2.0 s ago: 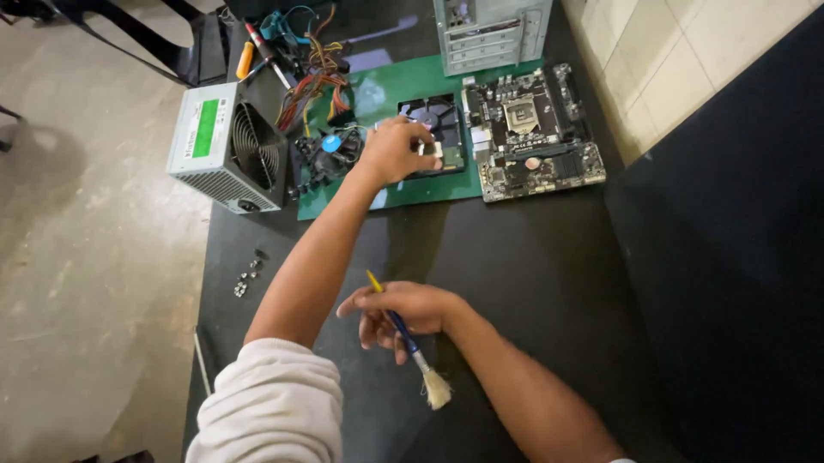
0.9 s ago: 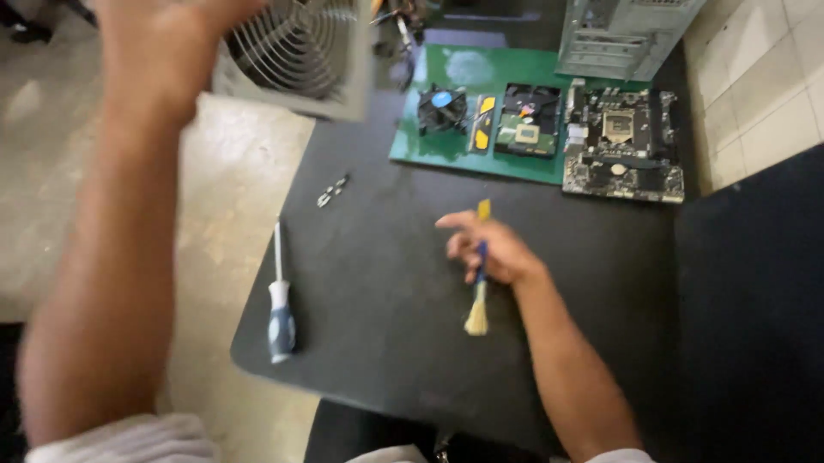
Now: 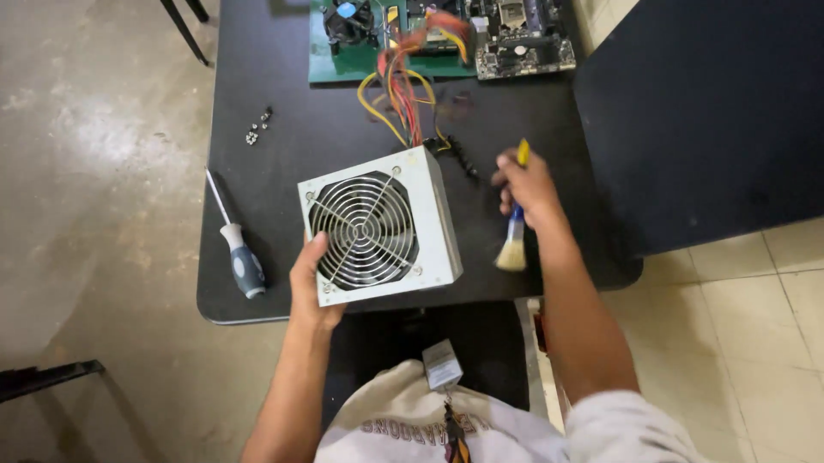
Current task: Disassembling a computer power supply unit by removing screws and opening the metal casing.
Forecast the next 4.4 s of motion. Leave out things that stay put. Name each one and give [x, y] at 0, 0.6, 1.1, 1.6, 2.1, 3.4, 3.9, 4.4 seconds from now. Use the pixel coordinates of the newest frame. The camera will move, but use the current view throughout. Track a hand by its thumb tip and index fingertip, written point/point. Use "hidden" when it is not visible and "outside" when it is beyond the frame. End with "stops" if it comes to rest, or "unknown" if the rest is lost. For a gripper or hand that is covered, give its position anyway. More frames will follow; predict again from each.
grey power supply unit with wires: [377, 229] [399, 238] [413, 234] [405, 228] [407, 221] stops
paintbrush with blue and yellow handle: [518, 212] [578, 150] [422, 11] [454, 33] [524, 152] hidden [482, 158] [482, 158]
screwdriver with blue-grey handle: [233, 235] [233, 235] [233, 235] [233, 235] [238, 224] [458, 85] [462, 100] [468, 110]
short black cable: [461, 157] [563, 121] outside outside hidden hidden hidden hidden
left hand: [323, 238]/[323, 212] [360, 232]/[341, 212] [375, 226]/[356, 207] [365, 219]/[346, 201] [276, 229]/[221, 226] [428, 140]/[444, 116] [434, 156]/[428, 158] [447, 154]/[445, 156]
right hand: [501, 157]/[501, 156] [547, 145]/[564, 141] [407, 23]/[422, 28] outside [522, 191]/[526, 172] [449, 53]/[441, 72] [439, 75]/[463, 89] [451, 92]/[450, 101]

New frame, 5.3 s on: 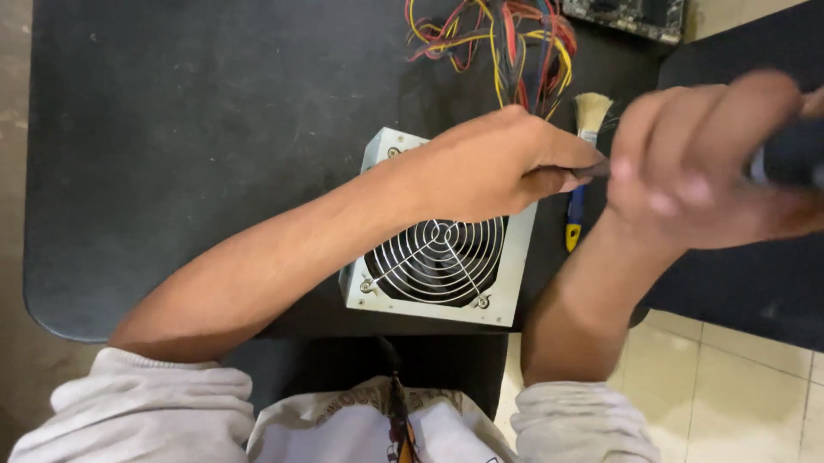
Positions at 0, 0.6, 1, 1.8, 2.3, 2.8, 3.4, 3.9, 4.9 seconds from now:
screwdriver with blue-grey handle: [753, 161] [690, 119] [699, 133] [682, 104] [813, 94] [787, 97] [776, 85] [767, 85] [656, 126]
left hand: [570, 178]/[579, 188] [565, 166]/[581, 168] [581, 176]/[559, 173] [556, 184]/[539, 165] [534, 166]/[516, 167] [526, 155]/[524, 166] [514, 161]/[513, 159] [517, 169]/[513, 181] [156, 22]/outside
right hand: outside/[819, 101] [666, 149]/[619, 126] [644, 145]/[607, 103] [631, 135]/[631, 102] [731, 125]/[733, 92] [730, 112]/[724, 91] [719, 98]/[710, 85] [707, 105]/[702, 90] [684, 109]/[677, 120]

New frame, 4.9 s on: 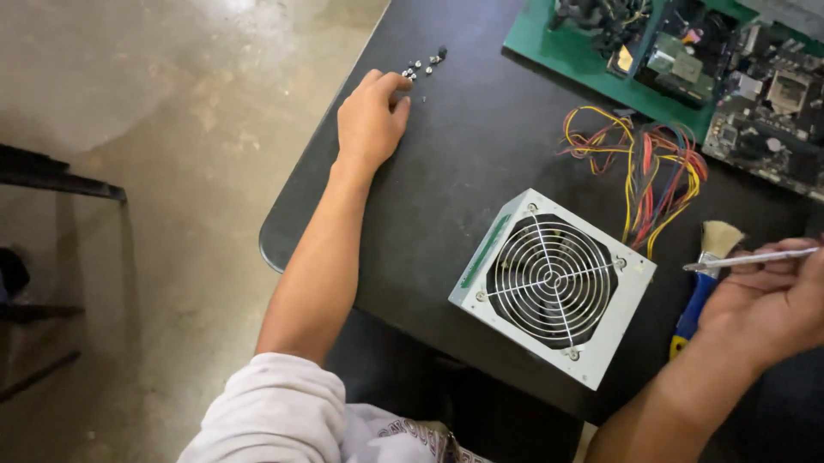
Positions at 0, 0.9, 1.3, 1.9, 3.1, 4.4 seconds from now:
screwdriver with blue-grey handle: [779, 256] [776, 257] [778, 257] outside outside outside
left hand: [399, 101]/[409, 90] [420, 104]/[423, 104] [411, 108]/[411, 104] [400, 101]/[400, 106] [434, 60]/[431, 58] [461, 62]/[468, 61]
right hand: [813, 249]/[806, 258] [820, 249]/[813, 236] [822, 250]/[815, 241] [810, 250]/[807, 245] [805, 240]/[803, 231] [801, 246]/[799, 240]

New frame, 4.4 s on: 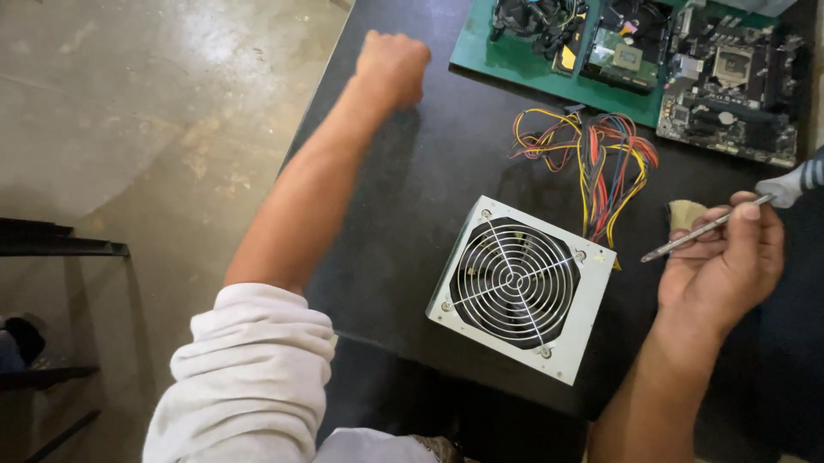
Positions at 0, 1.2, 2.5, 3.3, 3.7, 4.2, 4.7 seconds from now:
screwdriver with blue-grey handle: [779, 192] [778, 194] [560, 116] [586, 97] [577, 130] [561, 127] [566, 126]
left hand: [409, 78]/[416, 76] [363, 62]/[384, 63] [499, 186]/[514, 183] [501, 183]/[512, 180] [499, 185]/[511, 180] [509, 190]/[534, 155] [520, 180]/[511, 181]
right hand: [744, 207]/[743, 201] [746, 213]/[746, 205] [510, 86]/[526, 127] [737, 56]/[593, 45] [790, 2]/outside [782, 24]/outside [732, 38]/outside

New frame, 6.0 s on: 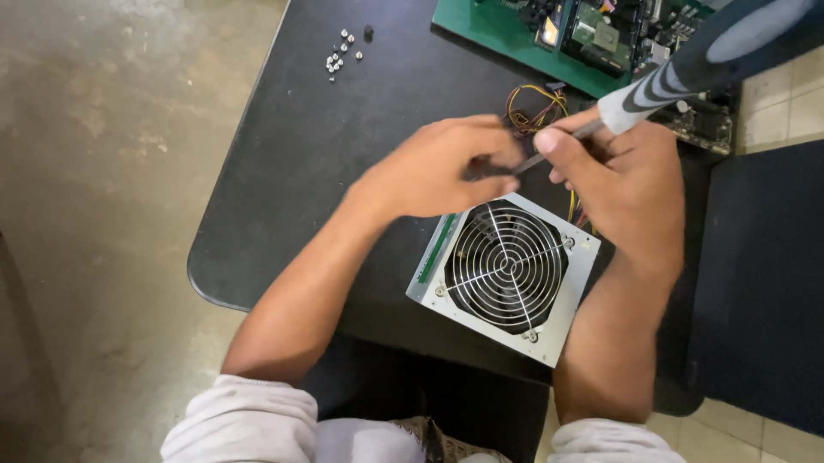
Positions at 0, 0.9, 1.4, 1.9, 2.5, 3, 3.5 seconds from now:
screwdriver with blue-grey handle: [623, 108] [710, 132] [724, 142] [787, 139] outside outside [690, 140]
small casing screw: hidden hidden hidden hidden hidden [364, 144] [303, 78]
left hand: [513, 187]/[503, 176] [498, 175]/[488, 182] [469, 179]/[476, 182] [474, 176]/[465, 187] [458, 178]/[446, 173] [357, 133]/[352, 135] [296, 75]/[300, 72]
right hand: [543, 134]/[545, 139] [733, 99]/[708, 122] [772, 115]/[751, 129] [795, 117]/[778, 132] [809, 108]/[780, 125] [794, 113]/[773, 131] [737, 143]/[717, 121]

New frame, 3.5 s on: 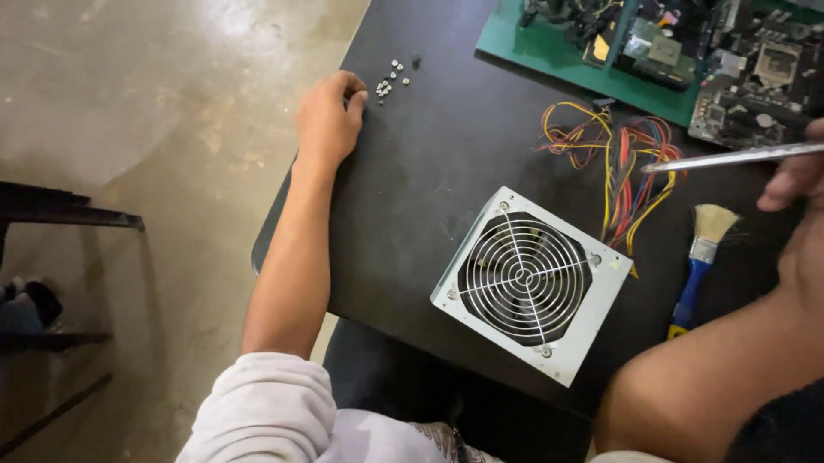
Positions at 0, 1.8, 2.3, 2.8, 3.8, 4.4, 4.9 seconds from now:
screwdriver with blue-grey handle: [772, 153] hidden [764, 165] [767, 162] [761, 160] [726, 131] [549, 256]
small casing screw: [364, 98] [373, 106] [370, 104] [375, 101] hidden hidden [353, 137]
left hand: [358, 95]/[362, 93] [362, 106]/[373, 100] [367, 100]/[371, 99] [369, 103]/[374, 102] [394, 97]/[391, 93] [399, 100]/[404, 95] [467, 304]/[481, 281]

